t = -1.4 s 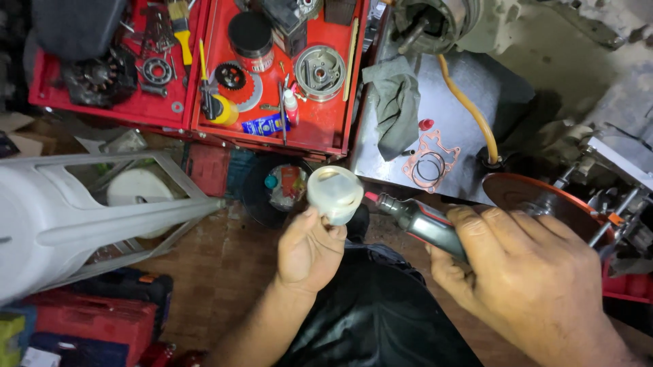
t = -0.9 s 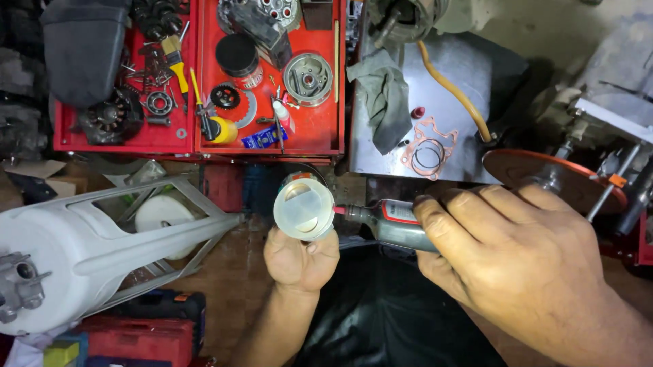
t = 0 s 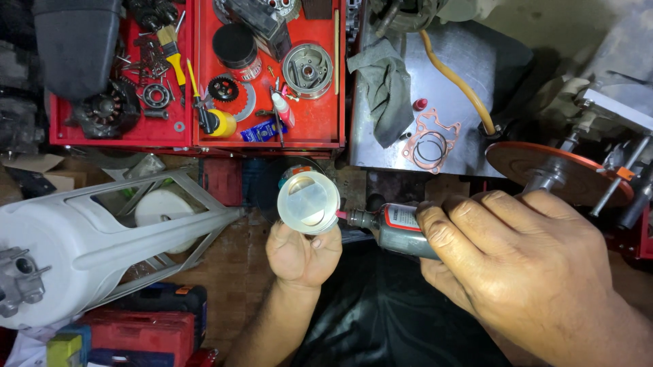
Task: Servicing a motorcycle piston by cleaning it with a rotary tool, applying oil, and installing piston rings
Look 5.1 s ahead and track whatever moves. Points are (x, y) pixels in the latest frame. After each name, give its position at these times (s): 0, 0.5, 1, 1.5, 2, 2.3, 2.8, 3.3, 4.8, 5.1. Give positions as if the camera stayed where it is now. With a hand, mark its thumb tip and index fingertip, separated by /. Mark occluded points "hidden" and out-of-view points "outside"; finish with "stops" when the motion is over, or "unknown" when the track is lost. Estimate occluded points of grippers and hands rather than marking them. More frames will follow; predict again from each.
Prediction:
silver motorcycle piston: (308, 203) (311, 200) (308, 206) (291, 233) (309, 240) (308, 245) (287, 235) (263, 223) (381, 220) (448, 260)
dark oil bottle with red nozzle: (406, 228) (410, 219) (448, 162) (393, 155) (387, 152) stops
dark metal piston ring: (432, 146) (432, 146) (432, 146) (432, 146) (432, 146) (432, 146) (432, 150) (445, 155) (431, 274) (482, 312)
left hand: (290, 220)/(302, 188) (292, 218)/(305, 184) (281, 220)/(290, 210) (275, 254)/(278, 224) (292, 259)/(294, 237) (291, 265)/(293, 235) (266, 253)/(270, 234) (242, 239)/(237, 226) (365, 244)/(366, 222) (437, 290)/(433, 258)
right hand: (418, 243)/(435, 215) (426, 229)/(440, 205) (438, 182)/(454, 157) (384, 163)/(396, 147) (444, 156)/(444, 142) (442, 141)/(444, 143) (446, 141)/(447, 142) (458, 159)/(448, 149) (452, 273)/(458, 259) (495, 314)/(499, 293)

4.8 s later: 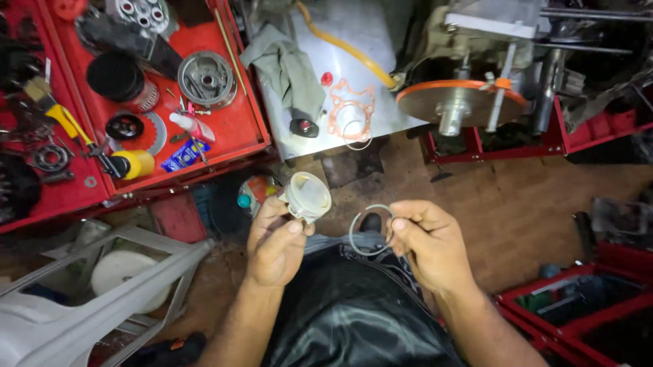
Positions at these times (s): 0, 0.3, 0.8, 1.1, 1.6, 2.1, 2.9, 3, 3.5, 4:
silver motorcycle piston: (307, 197) (377, 212) (444, 236) (450, 239) (443, 242) (457, 245) (495, 288) (501, 294) (484, 281) (499, 285)
dark metal piston ring: (372, 230) (434, 251) (544, 297) (581, 325) (586, 335) (619, 364) outside outside outside outside
left hand: (299, 226)/(293, 203) (376, 244)/(363, 215) (464, 272)/(428, 236) (474, 279)/(431, 238) (465, 277)/(424, 234) (471, 278)/(440, 240) (504, 315)/(486, 282) (503, 319)/(490, 273) (467, 296)/(462, 278) (502, 308)/(493, 266)
right hand: (395, 223)/(396, 208) (441, 246)/(439, 226) (517, 317)/(513, 314) (533, 354)/(528, 345) outside/(517, 345) outside/(539, 348) (528, 328)/(528, 314) (539, 317)/(538, 305) (565, 313)/(554, 311) (532, 287)/(553, 307)

